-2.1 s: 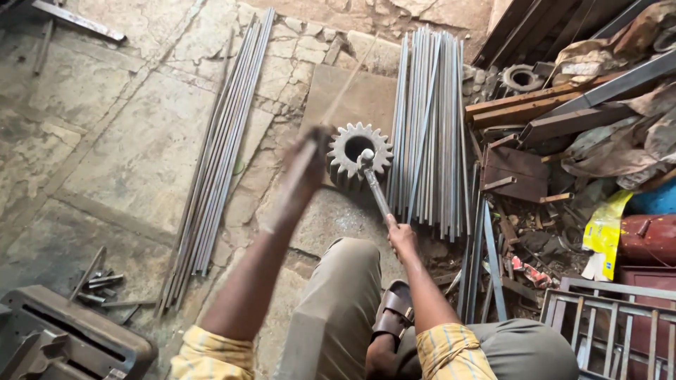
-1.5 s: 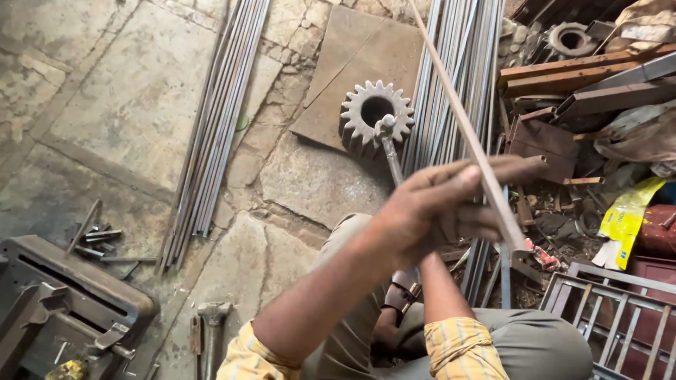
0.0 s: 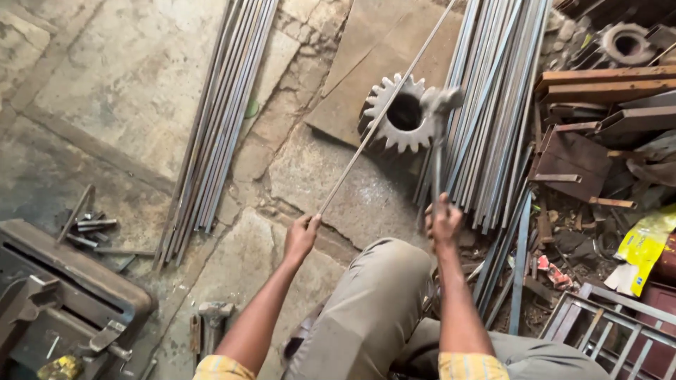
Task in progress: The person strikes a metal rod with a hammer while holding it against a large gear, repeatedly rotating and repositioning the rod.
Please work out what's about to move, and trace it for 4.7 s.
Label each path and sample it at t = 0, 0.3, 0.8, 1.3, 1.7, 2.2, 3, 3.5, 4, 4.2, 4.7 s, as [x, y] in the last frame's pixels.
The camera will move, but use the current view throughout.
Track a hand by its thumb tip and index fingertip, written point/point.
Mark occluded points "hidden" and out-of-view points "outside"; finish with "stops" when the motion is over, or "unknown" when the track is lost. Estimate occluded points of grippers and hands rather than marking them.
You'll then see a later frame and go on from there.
metal-handled hammer: [438, 148] [431, 112] [430, 97] [436, 165] [417, 177] [416, 165] [415, 167] [424, 170] [432, 108] [422, 120] [421, 129]
long square steel rod: [382, 114] [370, 135] [341, 174] [384, 118] [423, 131] [542, 176] [550, 183] [373, 153] [385, 109] [392, 99] [396, 93]
left hand: [318, 216]/[317, 222] [300, 242]/[299, 247] [267, 296]/[266, 302] [338, 199]/[339, 195] [417, 167]/[424, 175] [561, 283]/[602, 291] [567, 255]/[592, 299] [323, 254]/[323, 270] [335, 191]/[331, 196] [340, 184]/[339, 190] [356, 171]/[354, 176]
right hand: [444, 194]/[430, 213] [435, 160]/[429, 176] [434, 145]/[429, 164] [440, 200]/[430, 221] [424, 204]/[423, 220] [424, 203]/[421, 220] [423, 203]/[420, 224] [431, 202]/[423, 221] [433, 163]/[428, 181] [429, 163]/[427, 185] [428, 168]/[425, 191]

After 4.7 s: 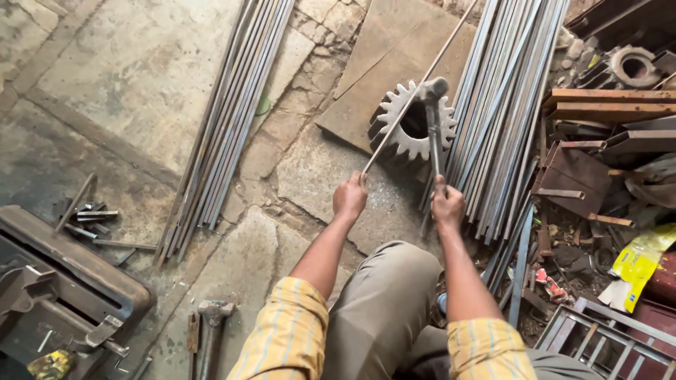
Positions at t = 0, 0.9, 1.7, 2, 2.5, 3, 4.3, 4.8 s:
metal-handled hammer: [434, 135] [428, 169] [426, 167] [432, 168] [437, 168] [443, 164] [432, 175] [432, 174]
long square steel rod: [412, 97] [556, 222] [612, 212] [416, 189] [244, 187] [112, 148] [135, 110] [135, 110]
left hand: [365, 174]/[362, 178] outside/[609, 311] [665, 355]/outside [398, 225]/[394, 244] [246, 232]/[240, 238] [117, 162]/[108, 155] [184, 208]/[170, 193] [204, 190]/[198, 198]
right hand: [439, 176]/[434, 198] [434, 205]/[428, 231] [434, 202]/[430, 229] [439, 201]/[435, 223] [444, 199]/[439, 224] [455, 197]/[448, 222] [442, 209]/[438, 236] [440, 208]/[435, 234]

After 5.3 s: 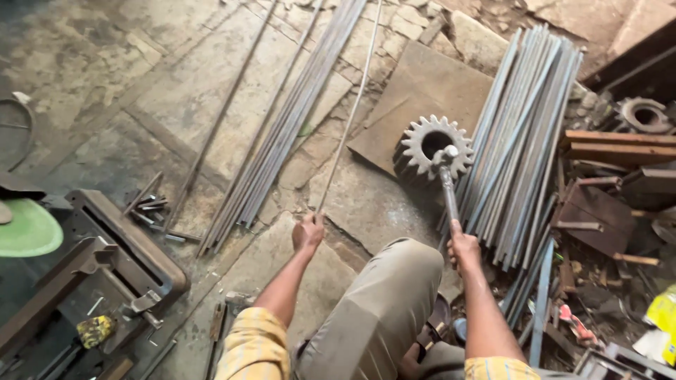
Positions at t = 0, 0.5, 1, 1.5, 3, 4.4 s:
metal-handled hammer: [449, 192] [444, 191] [453, 197] [625, 163] [472, 142] [473, 180]
long square steel rod: [351, 116] [421, 139] [444, 131] [419, 150] [431, 138] [425, 144]
left hand: [322, 213]/[316, 222] [342, 238]/[336, 257] [385, 189]/[381, 186] [375, 189]/[372, 189] [377, 190]/[374, 188] [375, 207]/[372, 209]
right hand: [455, 220]/[450, 245] [449, 221]/[444, 246] [458, 224]/[442, 244] [589, 185]/[556, 173] [472, 175]/[470, 197] [473, 210]/[466, 233]

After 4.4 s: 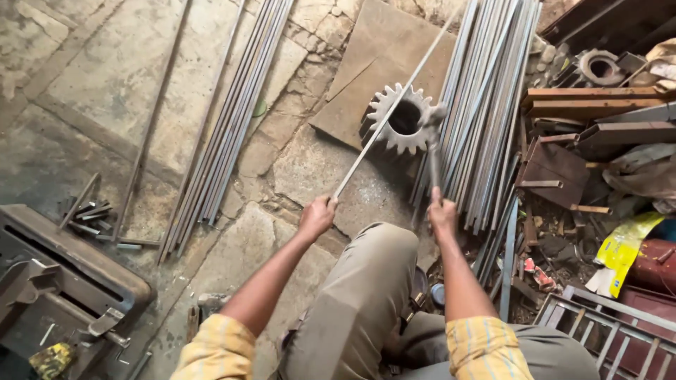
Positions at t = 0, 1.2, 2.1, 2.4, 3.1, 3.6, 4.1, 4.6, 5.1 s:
metal-handled hammer: [434, 156] [414, 154] [443, 149] [493, 94] [421, 167] [415, 150] [420, 164] [443, 143] [426, 107]
long square steel rod: [382, 125] [481, 149] [372, 154] [369, 149] [389, 152] [481, 134] [392, 140] [373, 141] [360, 154]
left hand: [337, 197]/[334, 199] [471, 134]/[497, 182] [336, 222]/[333, 237] [330, 211]/[329, 222] [373, 203]/[373, 218] [471, 119]/[493, 138] [393, 145]/[397, 154] [328, 214]/[331, 228] [311, 233]/[311, 246]
right hand: [436, 188]/[431, 211] [442, 201]/[437, 185] [448, 192]/[438, 212] [473, 158]/[455, 167] [423, 198]/[423, 218] [411, 203]/[425, 189] [423, 198]/[419, 220] [443, 186]/[432, 204] [429, 145]/[423, 168]

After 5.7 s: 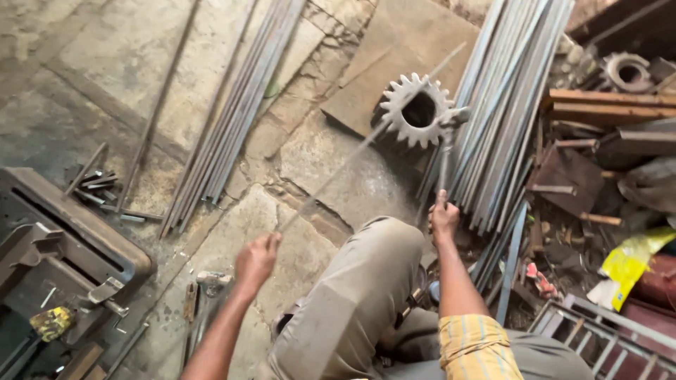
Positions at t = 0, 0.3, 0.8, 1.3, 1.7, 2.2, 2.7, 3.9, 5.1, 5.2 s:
metal-handled hammer: [446, 158] [439, 167] [436, 167] [452, 149] [478, 104] [469, 87] [533, 71] [510, 34] [452, 117] [451, 133]
long square steel rod: [322, 190] [294, 175] [332, 175] [305, 187] [291, 209] [273, 228] [272, 226] [267, 224] [256, 222] [259, 209]
left hand: [279, 234]/[274, 240] [306, 164]/[300, 176] [402, 136]/[397, 125] [318, 178]/[309, 185] [294, 207]/[282, 226] [275, 226]/[264, 247] [277, 221]/[266, 243] [269, 228]/[261, 232] [264, 224]/[254, 227] [275, 202]/[265, 203]
right hand: [443, 192]/[432, 212] [439, 198]/[434, 219] [434, 200]/[429, 219] [451, 189]/[437, 207] [454, 159]/[447, 170] [451, 139]/[443, 159] [506, 126]/[481, 137] [496, 98]/[472, 121] [446, 152]/[437, 173] [448, 162]/[440, 185]

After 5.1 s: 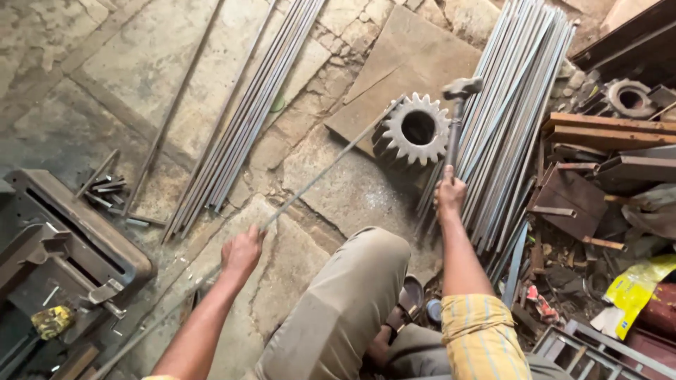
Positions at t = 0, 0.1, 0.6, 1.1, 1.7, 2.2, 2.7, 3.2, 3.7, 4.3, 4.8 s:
metal-handled hammer: [455, 131] [454, 146] [437, 170] [437, 174] [436, 180] [441, 169] [508, 102] [494, 71] [456, 162] [431, 169] [429, 161]
long square steel rod: [259, 230] [262, 217] [282, 137] [284, 140] [395, 181] [293, 177] [287, 228] [281, 240] [305, 220] [410, 166] [529, 166]
left hand: [266, 233]/[256, 235] [278, 211]/[268, 212] [342, 118]/[335, 133] [372, 108]/[361, 104] [425, 119]/[425, 104] [341, 146]/[346, 136] [277, 237]/[275, 251] [257, 265]/[256, 279] [289, 235]/[287, 242] [406, 195]/[405, 200] [529, 154]/[537, 176]
right hand: [448, 165]/[439, 185] [450, 175]/[443, 198] [436, 203]/[433, 218] [434, 205]/[432, 219] [432, 205]/[429, 221] [440, 202]/[429, 217] [470, 166]/[457, 170] [474, 132]/[457, 146] [452, 189]/[441, 210] [435, 202]/[433, 221] [428, 211]/[447, 193]

